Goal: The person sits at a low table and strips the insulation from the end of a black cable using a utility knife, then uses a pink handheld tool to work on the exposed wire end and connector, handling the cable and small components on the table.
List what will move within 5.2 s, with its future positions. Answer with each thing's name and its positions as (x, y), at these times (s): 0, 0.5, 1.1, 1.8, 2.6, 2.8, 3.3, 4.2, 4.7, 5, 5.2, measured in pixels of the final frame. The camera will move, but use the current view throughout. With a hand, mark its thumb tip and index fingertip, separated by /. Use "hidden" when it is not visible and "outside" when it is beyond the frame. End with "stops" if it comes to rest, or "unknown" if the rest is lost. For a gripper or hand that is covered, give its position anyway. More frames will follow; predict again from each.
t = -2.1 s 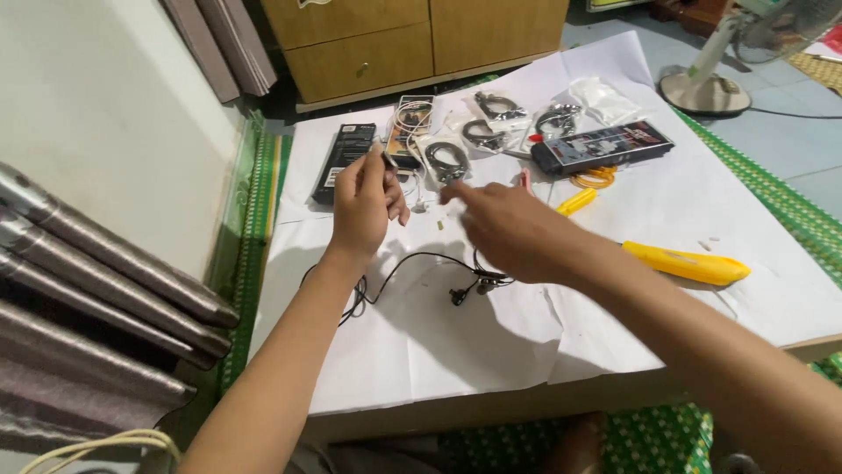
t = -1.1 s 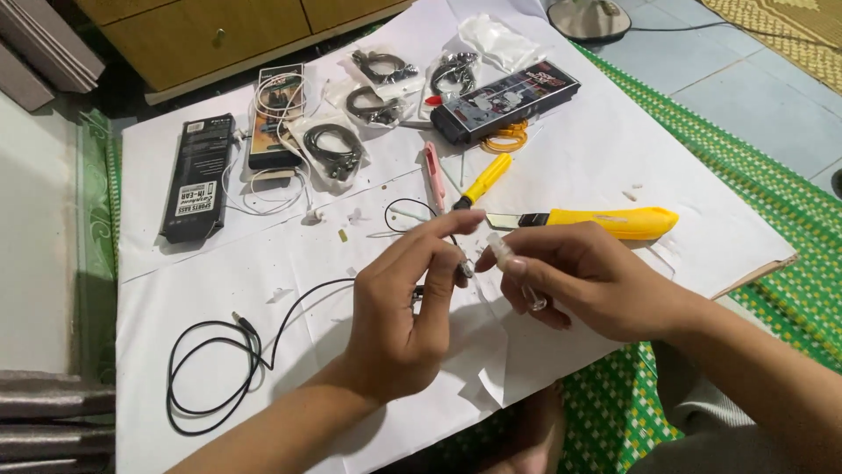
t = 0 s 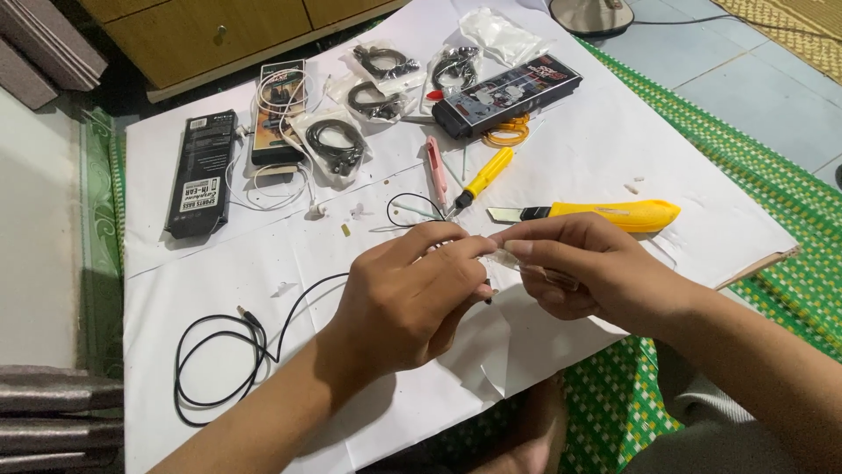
black wired earphones: (329, 276) (334, 280) (343, 281) (335, 278) (334, 279) (334, 276) (334, 276) (323, 281) stops
small clear spray bottle: (539, 269) (553, 259) (562, 266) (594, 246) (626, 220) (627, 225) (634, 226) (563, 171) stops
pink pen-shaped tool: (437, 170) (437, 170) (437, 170) (437, 170) (437, 170) (437, 170) (437, 170) (437, 170) (427, 151) (444, 158) (580, 184)
left hand: (491, 281)/(483, 280) (502, 290)/(487, 293) (488, 258)/(507, 298) (477, 246)/(481, 292) (482, 248)/(483, 291) (478, 248)/(482, 291) (478, 248)/(484, 290) (407, 199)/(425, 218) (407, 212)/(426, 261) (417, 219)/(434, 248) (436, 236)/(461, 249)
right hand: (523, 248)/(490, 250) (547, 235)/(496, 237) (544, 278)/(540, 236) (592, 229)/(583, 211) (645, 200)/(619, 167) (644, 195)/(615, 177) (661, 191)/(619, 180) (562, 173)/(578, 148) (425, 167)/(464, 173) (436, 122)/(445, 125) (563, 192)/(578, 182)

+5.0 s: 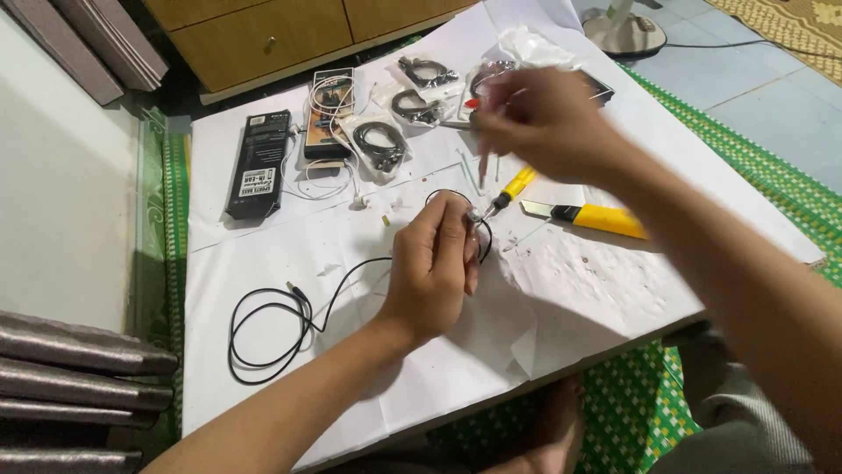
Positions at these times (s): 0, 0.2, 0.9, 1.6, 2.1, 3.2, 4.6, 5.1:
black wired earphones: (368, 261) (370, 262) (384, 259) (388, 259) (396, 258) (392, 258) stops
pink pen-shaped tool: (485, 155) (614, 179) (573, 254) (586, 264) (591, 266) (586, 273) (575, 272) (562, 274)
left hand: (461, 207)/(475, 234) (478, 222)/(499, 236) (507, 242)/(520, 260) (507, 249)/(510, 263) (513, 247)/(511, 268) (502, 238)/(511, 256) (498, 235)/(507, 255) (485, 229)/(497, 245)
right hand: (478, 124)/(486, 127) (597, 189)/(611, 180) (578, 261)/(561, 256) (579, 269)/(564, 262) (577, 264)/(555, 282) (569, 277)/(550, 270) (568, 289)/(549, 262) (563, 291)/(542, 264)

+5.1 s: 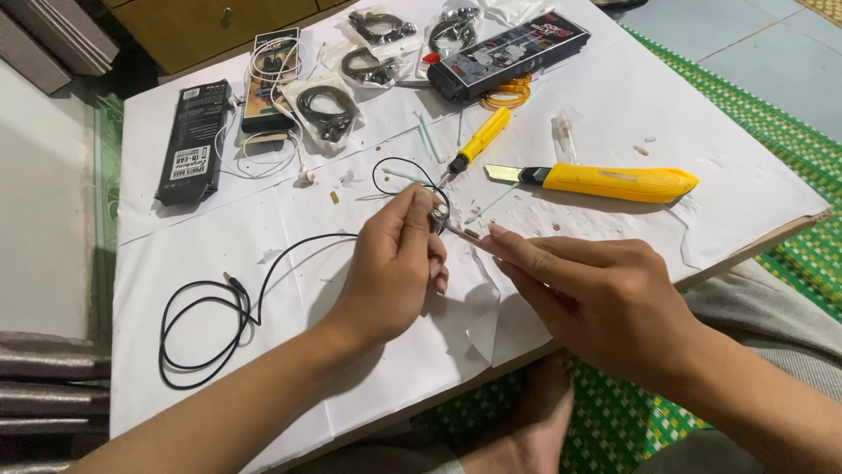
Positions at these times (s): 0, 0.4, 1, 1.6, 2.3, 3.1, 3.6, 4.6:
pink pen-shaped tool: (507, 250) (508, 240) (508, 250) (504, 242) (502, 249) (480, 251) (482, 233) (480, 241)
left hand: (430, 202)/(447, 220) (436, 206)/(454, 228) (438, 205)/(458, 227) (442, 205)/(459, 226) (446, 205)/(465, 225) (442, 216)/(464, 233) (446, 211)/(462, 237) (444, 223)/(466, 238)
right hand: (516, 269)/(489, 239) (523, 254)/(498, 227) (519, 270)/(498, 237) (511, 257)/(494, 267) (514, 234)/(495, 272) (480, 266)/(497, 261) (485, 247)/(502, 247) (479, 258)/(494, 257)

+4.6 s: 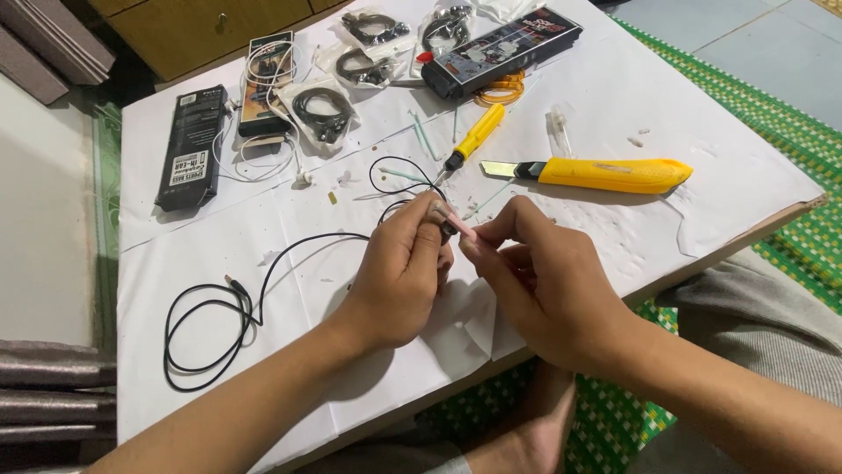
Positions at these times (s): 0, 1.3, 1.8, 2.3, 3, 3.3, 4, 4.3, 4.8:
black wired earphones: (322, 236) (324, 233) (320, 233) (295, 243) (278, 218) (279, 231) (282, 242) (298, 233) (277, 228)
pink pen-shaped tool: (474, 237) (477, 230) (458, 240) (466, 226) (454, 136) (449, 152) (491, 153) (490, 155) (517, 156)
left hand: (438, 220)/(461, 234) (449, 214)/(459, 253) (442, 208)/(451, 257) (432, 209)/(440, 243) (431, 119)/(435, 131) (425, 138)/(425, 137) (426, 192)/(416, 173) (470, 162)/(463, 150) (477, 167)/(474, 151)
right hand: (474, 253)/(488, 252) (478, 245)/(492, 244) (461, 263)/(472, 263) (472, 247)/(458, 235) (462, 146)/(443, 137) (462, 162)/(436, 139) (493, 159)/(488, 160) (493, 160)/(477, 153) (528, 173)/(518, 159)

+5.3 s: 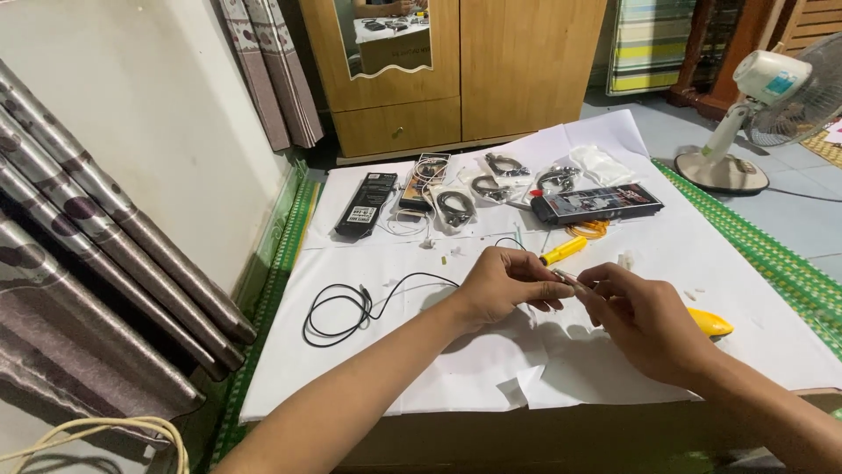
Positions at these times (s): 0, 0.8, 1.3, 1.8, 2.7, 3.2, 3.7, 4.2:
black wired earphones: (416, 274) (428, 275) (426, 275) (431, 276) (432, 278) stops
pink pen-shaped tool: (580, 288) (605, 277) (594, 286) (583, 292) (576, 287) (575, 290) (582, 292) (579, 297)
left hand: (561, 294)/(556, 289) (568, 294)/(567, 282) (564, 277)/(561, 274) (562, 276)/(561, 275) (548, 264)/(545, 271) (551, 269)/(547, 275) (556, 284)/(556, 284) (558, 287)/(558, 288)
right hand: (585, 303)/(580, 292) (620, 280)/(606, 298) (606, 294)/(594, 293) (586, 303)/(581, 298) (583, 296)/(573, 297) (583, 300)/(574, 301) (585, 305)/(581, 299) (583, 312)/(581, 302)

